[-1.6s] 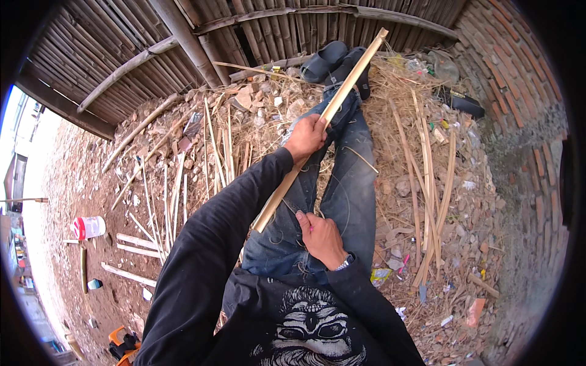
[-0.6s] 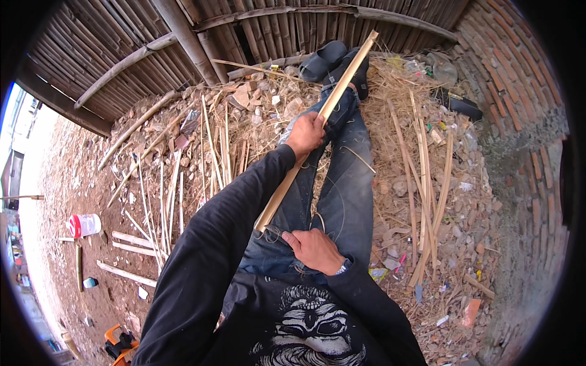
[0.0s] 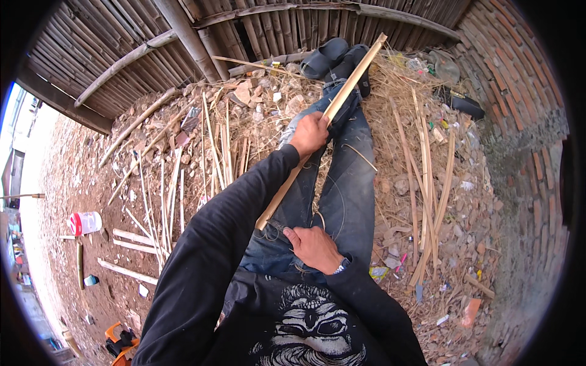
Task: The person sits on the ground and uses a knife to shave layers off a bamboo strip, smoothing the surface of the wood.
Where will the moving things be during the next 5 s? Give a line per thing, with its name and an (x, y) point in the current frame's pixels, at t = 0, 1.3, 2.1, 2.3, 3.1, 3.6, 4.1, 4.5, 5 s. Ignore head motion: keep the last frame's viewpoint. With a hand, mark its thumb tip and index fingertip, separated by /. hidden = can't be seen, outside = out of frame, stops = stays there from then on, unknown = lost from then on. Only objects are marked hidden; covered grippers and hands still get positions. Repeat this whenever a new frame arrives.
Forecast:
split bamboo strip: (321, 126) (319, 126) (316, 113) (317, 119) (318, 124) (317, 120) (320, 137) (320, 136) (319, 129)
pink-handled knife: (283, 230) (293, 215) (279, 241) (293, 220) (288, 223) (279, 239) (299, 203) (294, 212) (281, 232)
left hand: (327, 118)/(326, 128) (322, 117)/(323, 128) (320, 102)/(324, 111) (322, 107)/(325, 116) (324, 114)/(323, 123) (324, 108)/(324, 117) (326, 125)/(326, 135) (325, 128)/(325, 136) (325, 119)/(325, 128)
right hand: (289, 227)/(302, 239) (296, 217)/(303, 230) (285, 241)/(299, 249) (294, 224)/(303, 236) (293, 220)/(302, 233) (284, 238)/(298, 245) (302, 207)/(308, 221) (297, 211)/(304, 224) (285, 232)/(298, 243)

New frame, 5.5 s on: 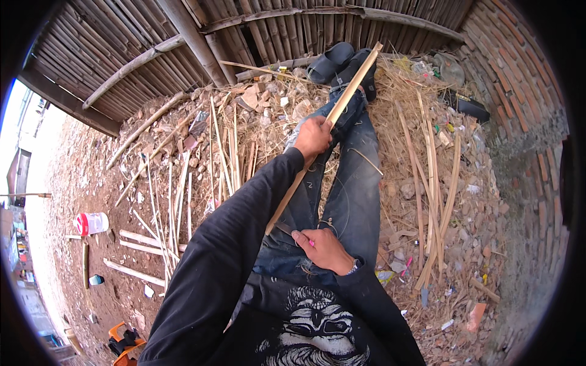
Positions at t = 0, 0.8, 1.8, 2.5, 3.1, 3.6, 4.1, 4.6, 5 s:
split bamboo strip: (323, 133) (302, 99) (355, 158) (342, 159) (314, 152) (312, 124) (311, 128) (306, 130) (305, 132)
pink-handled knife: (292, 232) (335, 175) (374, 158) (390, 160) (359, 151) (363, 134) (357, 135) (344, 133) (330, 145)
left hand: (330, 120)/(331, 130) (302, 85)/(313, 91) (315, 180)/(319, 190) (291, 193)/(287, 189) (275, 177)/(270, 175) (278, 164)/(276, 162) stops
right hand: (294, 236)/(304, 245) (315, 185)/(320, 179) (354, 155)/(354, 163) (376, 154)/(374, 161) (346, 153)/(346, 155) (353, 133)/(348, 140) (360, 130)/(345, 135) (345, 140)/(343, 134) (327, 150)/(328, 151)

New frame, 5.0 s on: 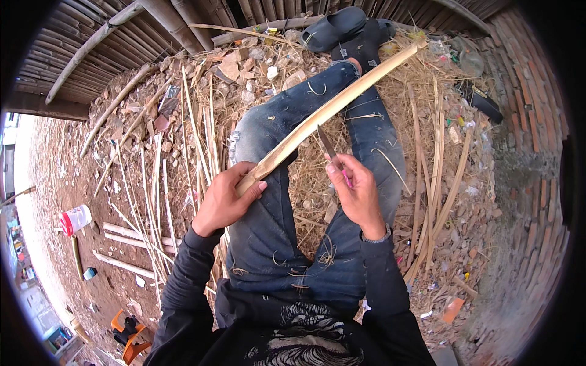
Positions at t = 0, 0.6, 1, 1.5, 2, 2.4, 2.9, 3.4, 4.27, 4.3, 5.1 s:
split bamboo strip: (300, 135) (297, 126) (295, 130) (295, 137) (296, 137) (291, 142) (287, 161) (281, 156) (285, 169) (287, 179) (297, 146)
pink-handled knife: (333, 156) (293, 199) (295, 197) (336, 172) (306, 204) (303, 199) (349, 131) (328, 191) (370, 107) (387, 104) (305, 208)
left hand: (263, 184)/(257, 171) (260, 195)/(256, 176) (262, 206)/(255, 185) (266, 212)/(258, 192) (266, 208)/(259, 187) (263, 212)/(255, 191) (254, 238)/(246, 218) (249, 241)/(243, 219) (231, 265)/(225, 247) (228, 269)/(223, 252) (260, 229)/(254, 205)
right hand: (329, 166)/(330, 162) (287, 203)/(303, 209) (294, 195)/(312, 199) (330, 193)/(333, 181) (312, 210)/(323, 221) (303, 209)/(322, 219) (352, 136)/(362, 153) (326, 201)/(342, 206) (371, 114)/(373, 132) (385, 109)/(385, 129) (308, 212)/(325, 225)

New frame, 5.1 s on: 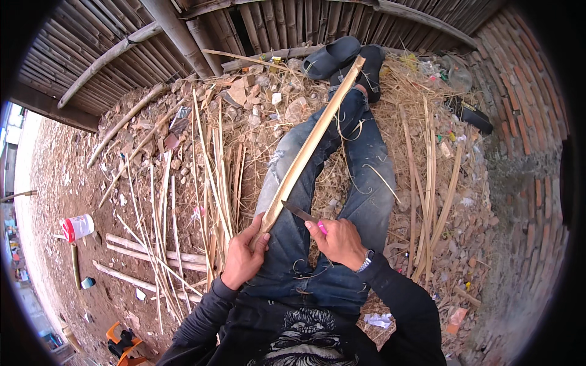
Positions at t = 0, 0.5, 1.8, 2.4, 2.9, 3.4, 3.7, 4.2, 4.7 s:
split bamboo strip: (300, 163) (300, 164) (295, 174) (290, 182) (279, 187) (275, 197) (277, 190) (275, 194) (268, 202)
pink-handled knife: (308, 218) (301, 226) (316, 197) (321, 183) (336, 156) (351, 148) (359, 134) (373, 150) (340, 141)
left hand: (267, 237)/(261, 216) (268, 236)/(263, 214) (259, 247)/(255, 225) (246, 261)/(240, 242) (233, 271)/(228, 253) (225, 283)/(220, 266) (223, 282)/(220, 266) (220, 278)/(217, 261) (213, 283)/(207, 266)
right hand: (311, 221)/(326, 234) (303, 232)/(322, 241) (318, 203)/(335, 212) (324, 185)/(340, 197) (334, 164)/(348, 179) (348, 156)/(360, 169) (357, 139)/(369, 152) (367, 145)/(377, 164) (339, 143)/(350, 168)

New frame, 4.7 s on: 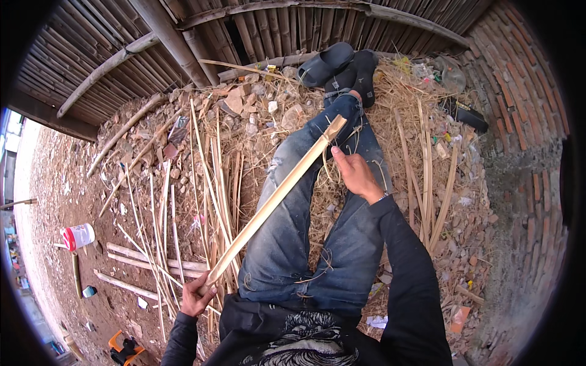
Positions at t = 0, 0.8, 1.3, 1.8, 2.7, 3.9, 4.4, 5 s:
split bamboo strip: (266, 209) (254, 231) (256, 222) (248, 220) (255, 219) (245, 219) (242, 221) (246, 214)
pink-handled knife: (335, 146) (313, 183) (316, 175) (309, 178) (312, 181) (330, 181) (315, 186) (315, 173)
left hand: (214, 289)/(208, 273) (193, 298)/(190, 294) (190, 283)/(187, 278) (182, 277)/(183, 272) (193, 275)/(184, 260) (245, 215)/(241, 222) (244, 215)/(239, 222) (247, 210)/(243, 215)
right hand: (334, 149)/(346, 173) (312, 187)/(324, 211) (315, 177)/(326, 207) (312, 176)/(328, 201) (313, 190)/(321, 193) (319, 186)/(323, 196) (319, 187)/(324, 197) (315, 179)/(321, 195)

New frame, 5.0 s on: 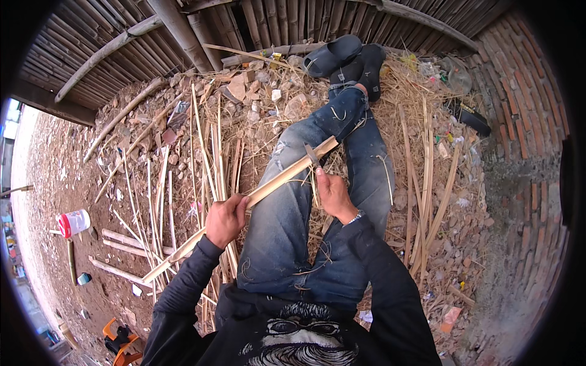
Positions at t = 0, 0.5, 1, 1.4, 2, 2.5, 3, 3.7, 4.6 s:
split bamboo strip: (244, 204) (239, 213) (247, 213) (250, 208) (252, 218) (258, 221) (251, 220) stops
pink-handled knife: (317, 165) (320, 166) (318, 169) (319, 154) (333, 162) (337, 162) (337, 179) (329, 173) (340, 161)
left hand: (246, 199)/(242, 205) (246, 204)/(241, 211) (251, 207)/(244, 217) (255, 199)/(250, 207) (257, 212)/(252, 215) (260, 213)/(256, 217) (260, 210)/(255, 212) stops
right hand: (317, 171)/(322, 188) (321, 170)/(324, 188) (317, 171)/(315, 182) (319, 160)/(320, 183) (313, 177)/(323, 184) (323, 176)/(325, 180) (333, 180)/(336, 188) (330, 174)/(331, 186) (321, 175)/(329, 179)

